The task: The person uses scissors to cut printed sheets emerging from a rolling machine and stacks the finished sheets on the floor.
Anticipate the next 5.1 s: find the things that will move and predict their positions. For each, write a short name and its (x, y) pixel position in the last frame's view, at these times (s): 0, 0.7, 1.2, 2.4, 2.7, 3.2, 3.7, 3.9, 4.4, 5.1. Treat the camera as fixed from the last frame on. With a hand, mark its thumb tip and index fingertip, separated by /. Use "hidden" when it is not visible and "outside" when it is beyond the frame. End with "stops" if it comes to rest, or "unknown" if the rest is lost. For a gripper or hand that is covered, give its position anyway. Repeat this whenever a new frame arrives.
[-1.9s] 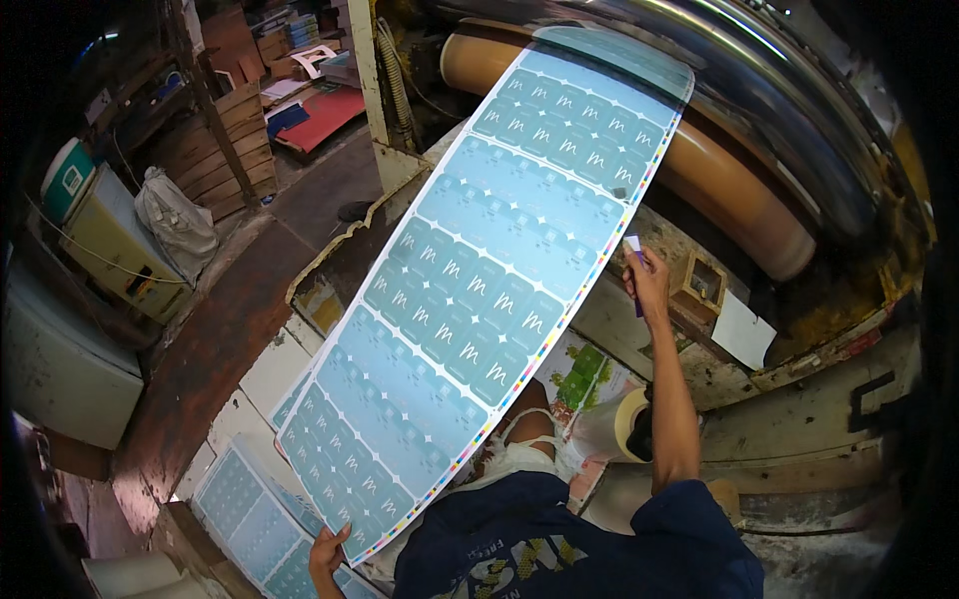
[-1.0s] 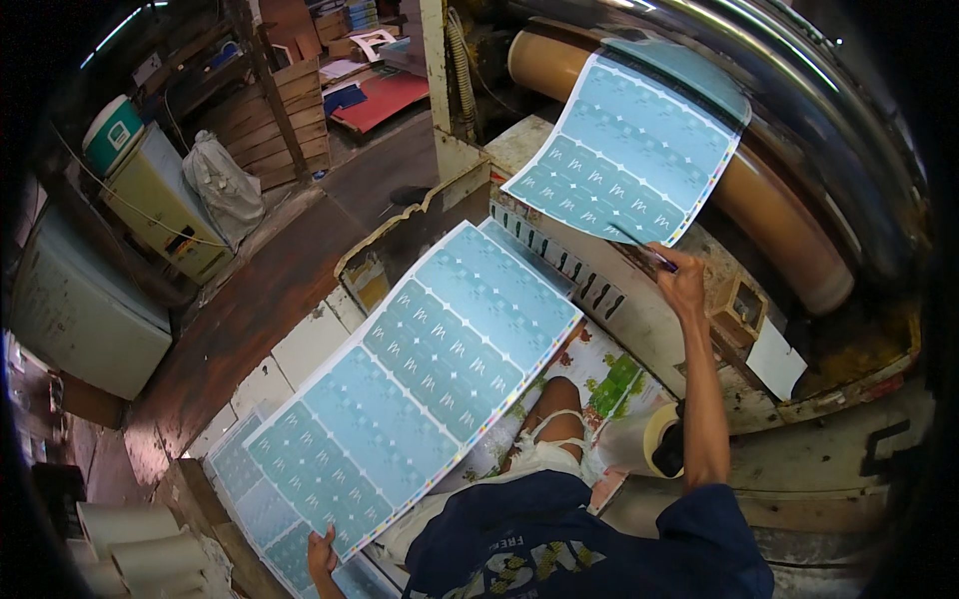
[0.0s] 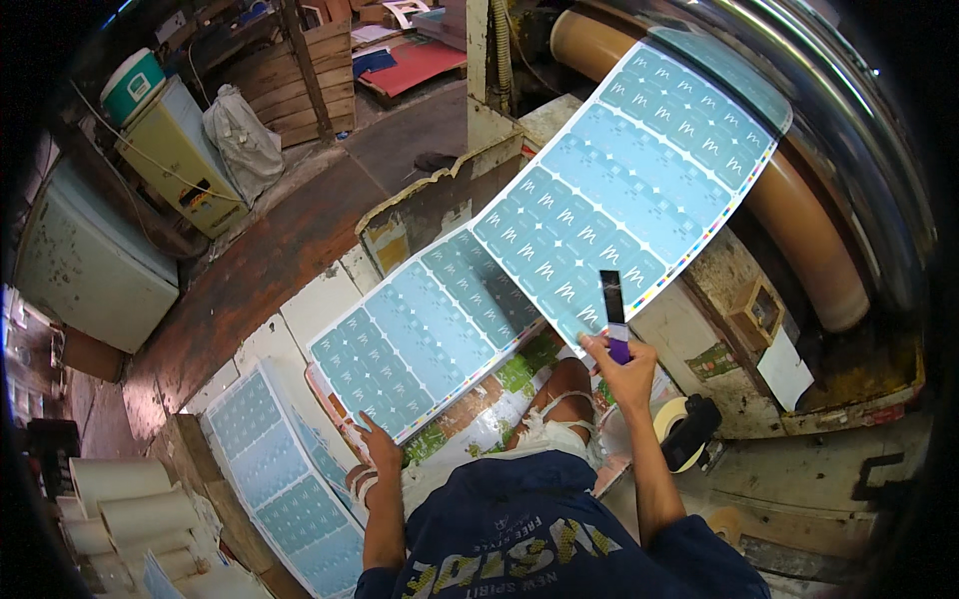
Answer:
purple-handled knife: (614, 319) (524, 389) (636, 284) (720, 220) (719, 221) (710, 199) (640, 259) (619, 282) (617, 312) (578, 351)
blue printed sheet: (424, 329) (402, 334) (402, 334) hidden hidden hidden hidden hidden hidden hidden
blue printed sheet: (629, 195) (609, 220) (573, 239) (547, 259) (534, 282) (473, 325) (425, 325) (410, 321) (411, 313) (393, 290)
blue printed sheet: hidden hidden hidden hidden (681, 124) (681, 129) (636, 155) (616, 154) (629, 161) (626, 178)
left hand: (394, 443)/(358, 410) (503, 349)/(514, 342) (476, 395)/(466, 378) (392, 459)/(382, 442) (371, 475)/(362, 460) (349, 483)/(342, 475) (357, 431)/(345, 428) (356, 415)/(340, 410) (413, 437)/(358, 403) (397, 428)/(355, 387)
right hand: (587, 340)/(591, 347) (525, 405)/(533, 400) (639, 308)/(637, 300) (716, 232)/(729, 216) (727, 225)/(743, 200) (722, 197)/(722, 189) (651, 272)/(653, 256) (630, 290)/(632, 272) (616, 310)/(619, 294) (598, 350)/(589, 324)

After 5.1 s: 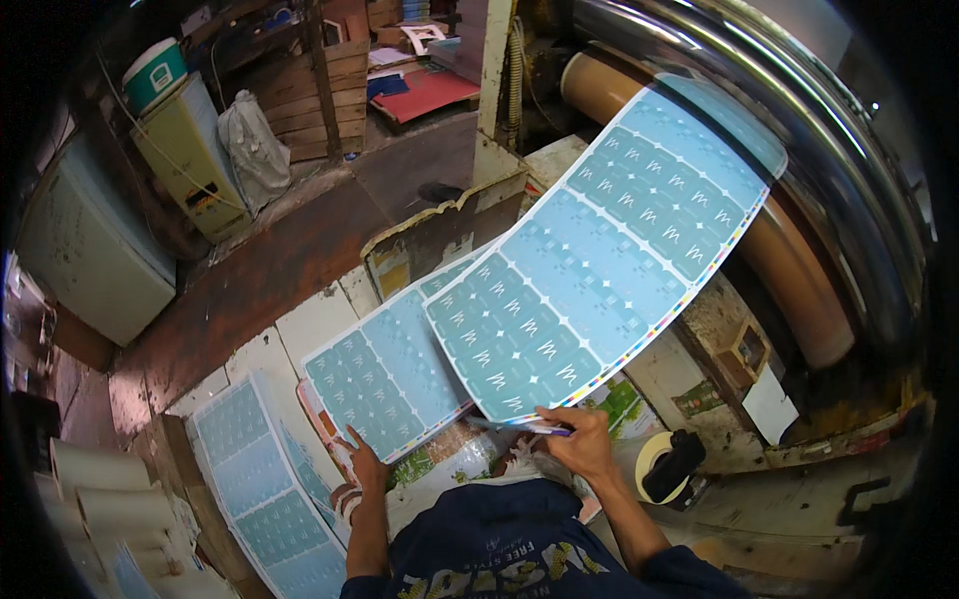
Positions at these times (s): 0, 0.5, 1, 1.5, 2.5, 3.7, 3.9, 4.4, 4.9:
purple-handled knife: (532, 428) (502, 445) (731, 277) (717, 266) (643, 310) (542, 366) (515, 380) (458, 432) (421, 457)
blue printed sheet: (592, 270) (579, 276) (526, 305) (512, 321) (426, 390) (402, 368) (387, 374) (346, 396) (329, 392)
blue printed sheet: hidden hidden hidden hidden (615, 225) (546, 247) (524, 264) (480, 305) (487, 291)
left hand: (382, 465)/(345, 427) (448, 396)/(463, 382) (396, 455)/(389, 438) (382, 469)/(374, 454) (312, 514)/(309, 505) (357, 474)/(321, 446) (342, 477)/(312, 449) (337, 475)/(284, 464) (396, 405)/(409, 399)
right hand: (550, 428)/(544, 405) (532, 442)/(518, 420) (732, 281)/(721, 279) (722, 257)/(715, 262) (647, 335)/(636, 311) (534, 388)/(528, 368) (503, 401)/(501, 385) (460, 450)/(454, 427) (442, 468)/(430, 443)

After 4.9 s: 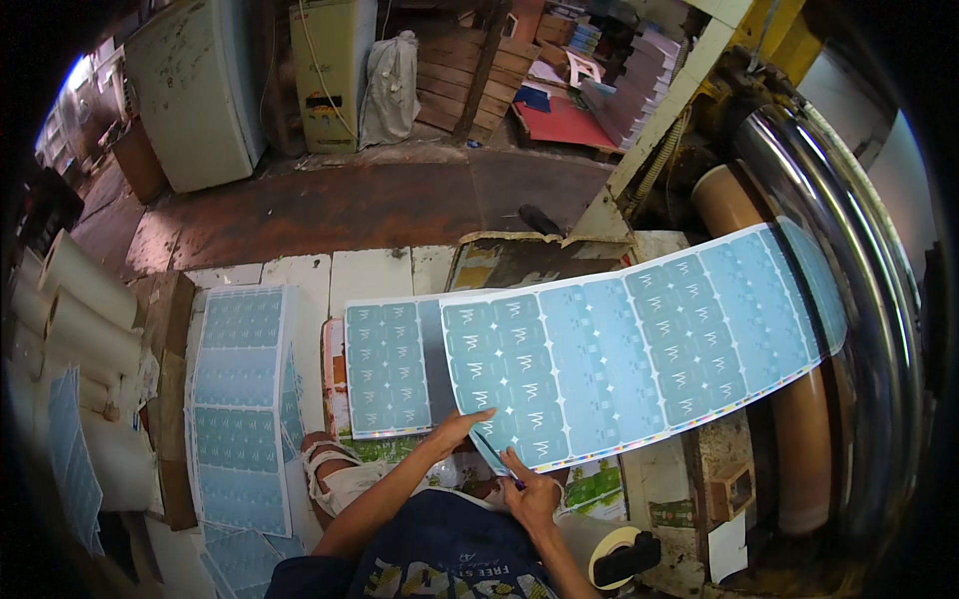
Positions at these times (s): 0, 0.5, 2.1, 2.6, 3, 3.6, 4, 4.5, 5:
purple-handled knife: (496, 460) (761, 367) (662, 428) (629, 456) (586, 451) (510, 474) (485, 492) (678, 444) (727, 423)
blue printed sheet: (614, 359) (804, 313) (436, 422) (453, 421) (454, 414) (411, 445) (411, 445) (411, 445) hidden
blue printed sheet: hidden hidden (682, 362) (667, 376) (663, 377) (614, 399) (593, 399) (555, 384) (546, 388)
left hand: (491, 408)/(493, 405) (493, 412)/(489, 402) (313, 424)/(313, 418) (357, 406)/(350, 393) (390, 447)/(353, 406) (431, 445)/(417, 422) (485, 441)/(485, 434) (425, 441)/(426, 430) (389, 439)/(391, 426)
right hand: (508, 476)/(511, 453) (753, 385)/(751, 378) (649, 441)/(654, 422) (608, 451)/(610, 447) (587, 458)/(593, 442) (523, 487)/(526, 465) (495, 499)/(494, 475) (677, 449)/(675, 445) (730, 417)/(725, 416)

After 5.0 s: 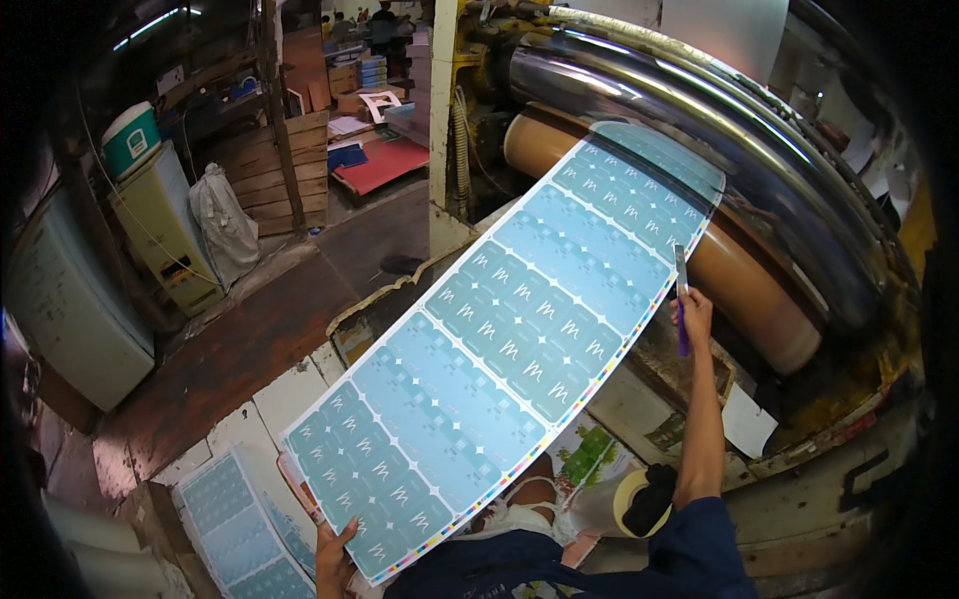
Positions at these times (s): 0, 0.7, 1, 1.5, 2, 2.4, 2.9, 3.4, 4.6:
purple-handled knife: (682, 294) (657, 290) (667, 287) (667, 293) (654, 333) (626, 370) (574, 416) (519, 463) (676, 282)
blue printed sheet: (479, 374) (469, 393) (473, 412) (379, 464) (410, 418) (409, 415) (388, 428) (347, 454) hidden
blue printed sheet: hidden hidden (649, 201) (621, 216) (606, 226) (600, 251) (585, 276) (563, 306) (498, 342)
left hand: (357, 523)/(353, 508) (331, 549)/(325, 535) (350, 560)/(341, 548) (280, 583)/(270, 577) (320, 507)/(308, 501) (343, 490)/(306, 474) (380, 526)/(324, 500) (433, 482)/(408, 466) (333, 518)/(332, 502)
right hand: (681, 285)/(675, 289) (676, 298)/(671, 264) (686, 299)/(671, 277) (643, 310)/(640, 304) (626, 339)/(618, 347) (598, 378)/(590, 372) (556, 430)/(549, 422) (513, 481)/(511, 461) (677, 280)/(671, 281)

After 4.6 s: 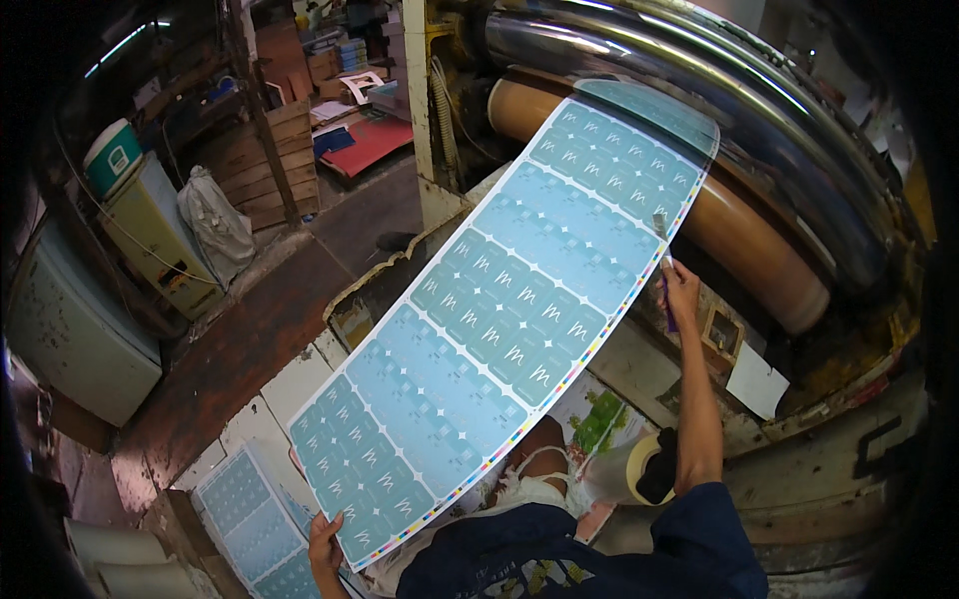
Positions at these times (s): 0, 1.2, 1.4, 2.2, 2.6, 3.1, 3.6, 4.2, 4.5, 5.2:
purple-handled knife: (667, 262) (541, 375) (530, 410) (493, 461) (484, 479) (497, 478) (697, 421) (699, 475) (695, 467) (702, 417)
blue printed sheet: (479, 341) (386, 456) (399, 448) (381, 448) (373, 455) (373, 455) hidden hidden hidden hidden
blue printed sheet: hidden (519, 323) (503, 361) (503, 362) (514, 356) (527, 340) (485, 375) (463, 380) (441, 394) (426, 430)
left hand: (342, 516)/(340, 501) (323, 550)/(322, 542) (333, 529)/(331, 523) (368, 532)/(335, 510) (420, 495)/(396, 475) (468, 436)/(462, 422) (410, 502)/(395, 484) (365, 522)/(353, 505) (340, 533)/(331, 517) (315, 568)/(310, 555)
right hand: (667, 260)/(662, 260) (554, 393)/(547, 382) (543, 426)/(531, 412) (520, 475)/(501, 452) (515, 482)/(500, 460) (514, 490)/(507, 472) (671, 429)/(676, 432) (678, 463)/(686, 471) (685, 451)/(680, 460) (708, 411)/(703, 406)

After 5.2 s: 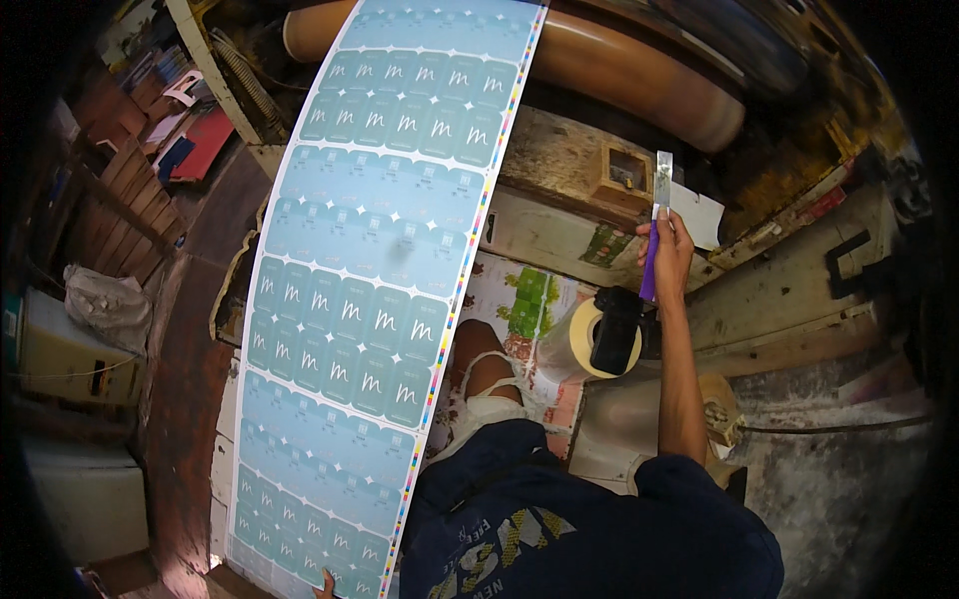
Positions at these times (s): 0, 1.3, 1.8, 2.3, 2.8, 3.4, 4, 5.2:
purple-handled knife: (656, 222) (499, 189) (505, 204) (511, 275) (488, 337) (492, 191) (565, 123) (493, 169)
blue printed sheet: (348, 359) (356, 402) (332, 359) (322, 373) (314, 393) hidden hidden hidden
blue printed sheet: hidden (431, 82) (444, 108) (436, 140) (432, 161) (392, 201) (391, 258) (320, 378)
left hand: (324, 572)/(314, 559) (340, 597)/(327, 591) (326, 506)/(317, 509) (316, 458)/(293, 464) (359, 471)/(309, 467) (360, 440)/(343, 431) (339, 505)/(326, 493) (317, 544)/(306, 542)
right hand: (661, 211)/(652, 209) (522, 197)/(499, 178) (532, 213)/(508, 194) (530, 280)/(505, 264) (497, 345)/(469, 336) (521, 202)/(508, 201) (555, 125)/(555, 130) (533, 167)/(501, 147)

